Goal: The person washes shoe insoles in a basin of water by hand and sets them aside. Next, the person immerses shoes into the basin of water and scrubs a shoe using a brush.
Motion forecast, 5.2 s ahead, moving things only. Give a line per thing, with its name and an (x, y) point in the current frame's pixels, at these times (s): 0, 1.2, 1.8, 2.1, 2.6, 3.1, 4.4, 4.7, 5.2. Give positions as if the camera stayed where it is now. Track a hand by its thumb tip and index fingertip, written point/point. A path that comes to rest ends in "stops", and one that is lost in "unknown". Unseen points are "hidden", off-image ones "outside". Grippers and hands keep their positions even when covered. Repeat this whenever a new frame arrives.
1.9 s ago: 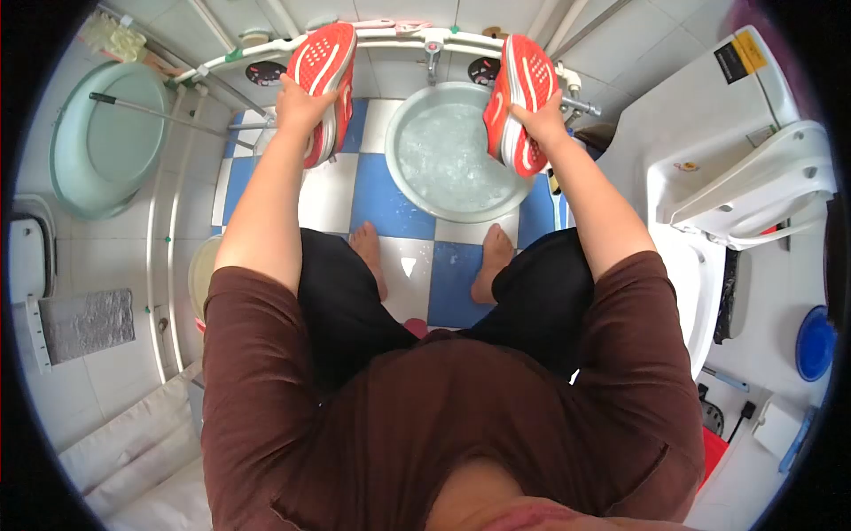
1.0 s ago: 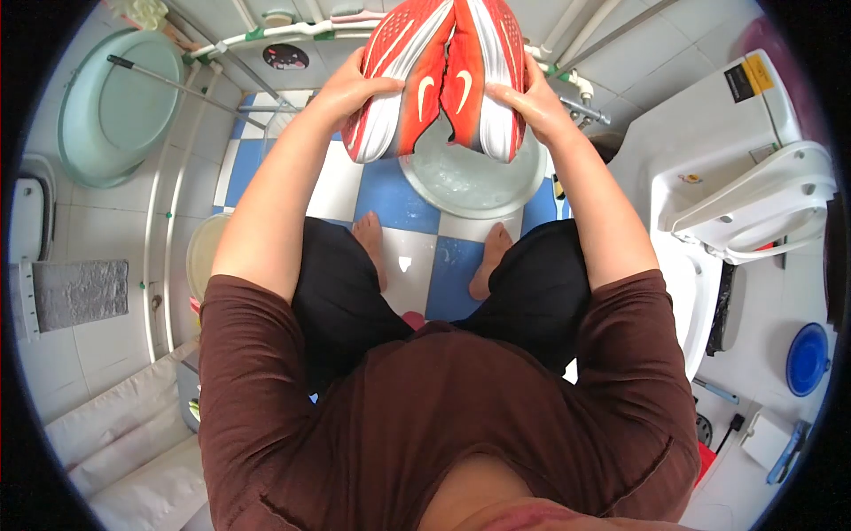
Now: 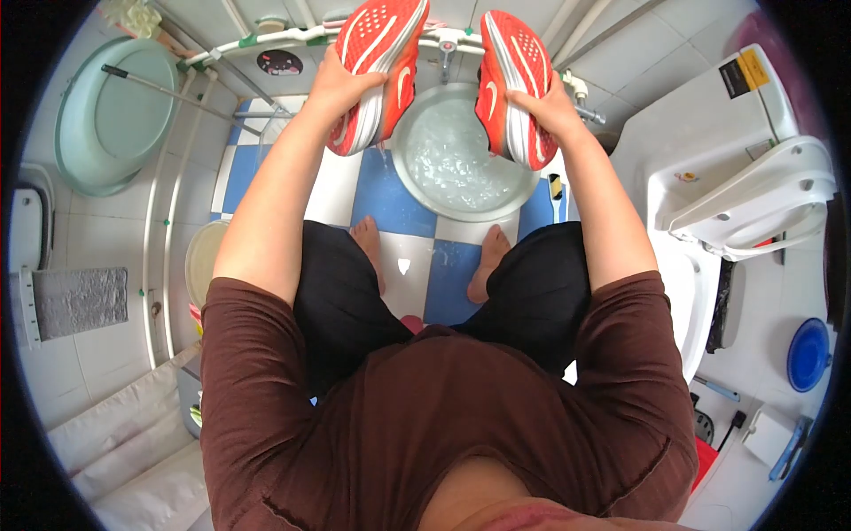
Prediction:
red and white sneaker: (376, 72) (386, 75) (363, 78) (355, 79) (350, 78) (334, 81) (328, 87) (326, 89) (328, 68)
red and white sneaker: (516, 90) (503, 96) (473, 111) (459, 118) (451, 143) (437, 192) (410, 181) (410, 180) (398, 198)
left hand: (385, 75)/(355, 49) (392, 81)/(359, 54) (369, 79)/(333, 59) (361, 80)/(325, 62) (352, 80)/(320, 61) (345, 75)/(317, 46) (330, 85)/(300, 69) (331, 86)/(297, 70) (325, 70)/(313, 46)
right hand: (511, 93)/(536, 71) (496, 101)/(521, 73) (474, 122)/(485, 84) (462, 127)/(476, 88) (450, 149)/(465, 113) (426, 195)/(455, 171) (404, 173)/(424, 159) (406, 172)/(439, 159) (385, 75)/(372, 91)

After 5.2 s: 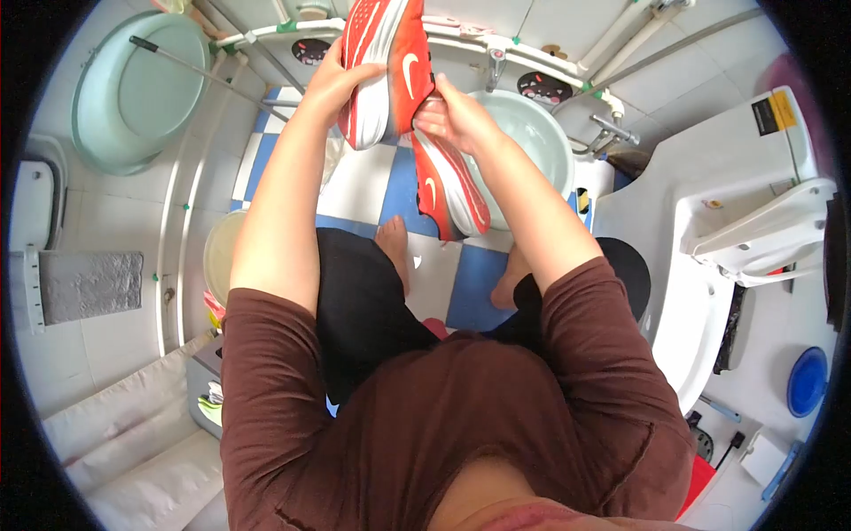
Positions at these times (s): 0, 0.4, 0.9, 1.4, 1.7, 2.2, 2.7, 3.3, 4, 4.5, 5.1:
red and white sneaker: (386, 64) (474, 54) (529, 77) (495, 48) (555, 80) (500, 53) (553, 83) (501, 57) (480, 68) (507, 81) (530, 87)
left hand: (385, 66)/(370, 39) (473, 64)/(454, 8) (547, 96)/(523, 34) (502, 28)/(491, 14) (561, 92)/(544, 25) (521, 36)/(517, 27) (582, 73)/(563, 30) (495, 11)/(500, 21) (480, 27)/(481, 32) (514, 61)/(509, 45) (547, 86)/(526, 30)
right hand: (440, 78)/(423, 92) (520, 34)/(481, 45) (539, 60)/(509, 51) (528, 85)/(514, 88) (481, 130)/(473, 132) (517, 80)/(507, 66) (544, 60)/(525, 44) (519, 84)/(505, 87) (502, 127)/(498, 140) (501, 120)/(494, 107) (479, 150)/(469, 156)

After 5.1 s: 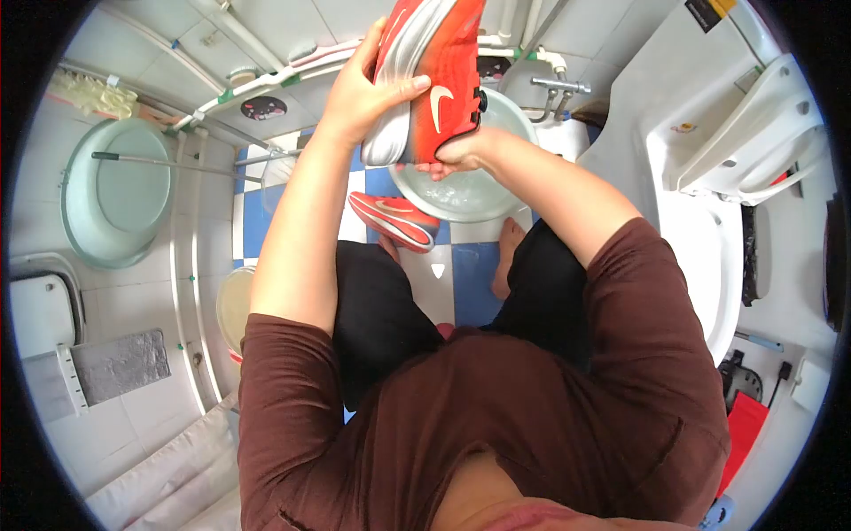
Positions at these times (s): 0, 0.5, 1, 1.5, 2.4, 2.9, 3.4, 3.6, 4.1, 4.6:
red and white sneaker: (425, 82) (405, 76) (414, 73) (417, 68) (384, 72) (376, 73) (486, 87) (452, 68) (452, 83) (435, 78)
pale long-handled scrub brush: hidden hidden hidden hidden (583, 165) (583, 165) (583, 165) (583, 165) (583, 165) (566, 157)
left hand: (422, 79)/(395, 31) (384, 45)/(405, 48) (400, 50)/(406, 44) (413, 61)/(392, 33) (363, 51)/(386, 57) (354, 56)/(374, 54) (451, 123)/(430, 25) (451, 104)/(407, 27) (443, 110)/(410, 48) (433, 106)/(389, 53)
right hand: (408, 158)/(402, 166) (437, 78)/(434, 79) (447, 95)/(435, 106) (419, 138)/(418, 142) (427, 107)/(432, 109) (419, 96)/(408, 107) (428, 97)/(402, 124) (420, 108)/(410, 125) (554, 131)/(559, 144) (561, 189)/(565, 191)

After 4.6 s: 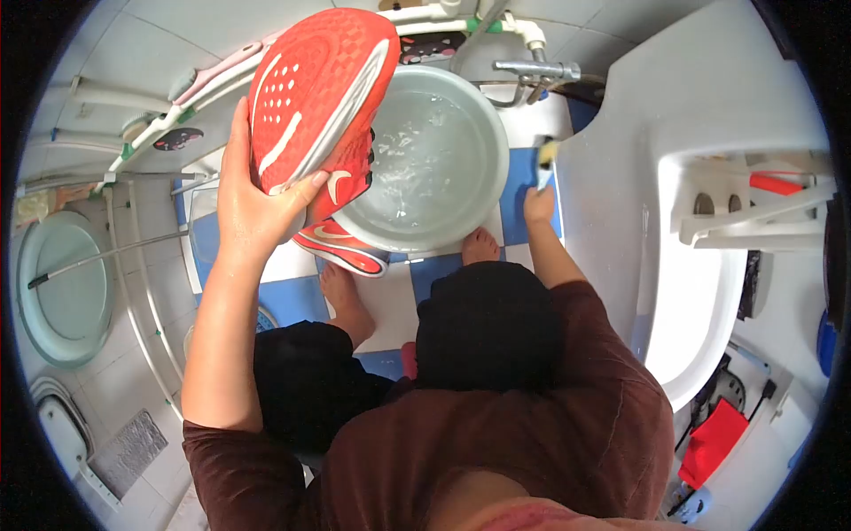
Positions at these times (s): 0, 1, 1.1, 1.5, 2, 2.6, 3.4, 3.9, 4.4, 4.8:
red and white sneaker: (322, 119) (222, 146) (215, 147) (195, 117) (210, 130) (252, 135) (239, 119) (227, 121) (254, 135) (241, 137)
pale long-handled scrub brush: (544, 178) outside hidden (368, 466) (370, 395) (425, 293) (416, 254) (459, 364) (406, 293) (452, 255)
left hand: (326, 173)/(244, 99) (189, 161)/(211, 114) (179, 165)/(209, 114) (156, 150)/(189, 91) (183, 156)/(195, 99) (219, 141)/(230, 95) (214, 119)/(228, 98) (223, 148)/(199, 96) (219, 148)/(217, 106) (203, 129)/(241, 104)
right hand: (536, 187)/(541, 188) (416, 146)/(415, 137) (410, 126)/(438, 125) (359, 124)/(357, 102) (340, 147)/(366, 148) (347, 194)/(364, 183) (359, 134)/(367, 116) (331, 203)/(352, 219) (341, 210)/(349, 195) (373, 163)/(356, 150)

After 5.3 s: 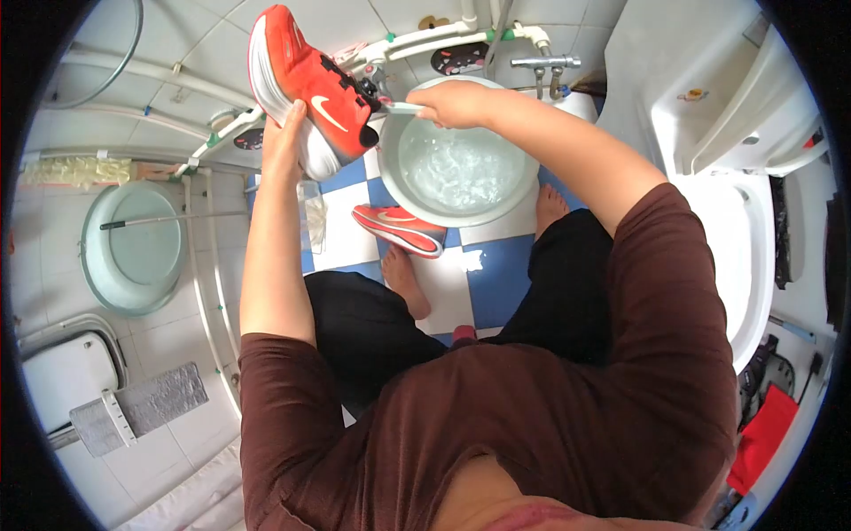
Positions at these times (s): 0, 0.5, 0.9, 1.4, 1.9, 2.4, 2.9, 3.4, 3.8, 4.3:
red and white sneaker: (314, 96) (352, 84) (341, 97) (335, 107) (309, 99) (334, 93) (320, 108) (290, 111) (293, 103) (314, 99)
pale long-handled scrub brush: (431, 110) (448, 158) (449, 126) (449, 94) (449, 139) (432, 148) (445, 94) (409, 110) (436, 155) (442, 133)
left hand: (302, 100)/(299, 87) (346, 123)/(297, 62) (322, 97)/(318, 84) (309, 95)/(331, 90) (298, 106)/(295, 89) (312, 103)/(307, 85) (286, 99)/(321, 81) (262, 107)/(286, 91) (281, 115)/(280, 91) (290, 109)/(287, 90)
right hand: (418, 114)/(416, 110) (394, 163)/(406, 169) (410, 152)/(409, 144) (414, 101)/(407, 93) (389, 127)/(395, 141) (412, 157)/(410, 153) (414, 105)/(404, 95) (392, 113)/(404, 113) (371, 145)/(384, 161) (399, 157)/(402, 149)

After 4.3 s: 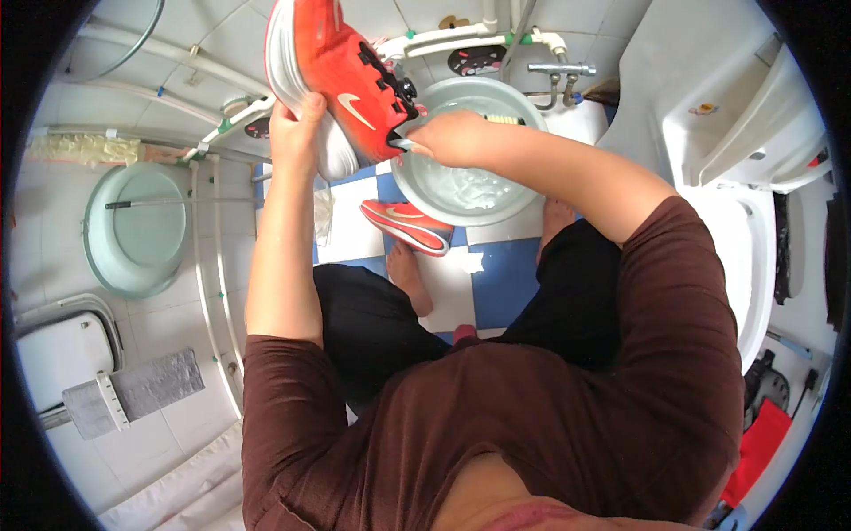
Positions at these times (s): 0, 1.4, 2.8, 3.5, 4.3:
red and white sneaker: (338, 88) (331, 92) (317, 106) (325, 95) (341, 101)
pale long-handled scrub brush: (460, 131) (457, 136) (446, 110) (438, 124) (470, 95)
left hand: (315, 95)/(310, 78) (310, 95)/(320, 72) (278, 97)/(310, 82) (304, 100)/(308, 84) (312, 88)/(337, 83)
right hand: (416, 152)/(419, 145) (399, 107)/(401, 121) (422, 121)/(408, 114) (411, 131)/(419, 135) (433, 103)/(433, 97)

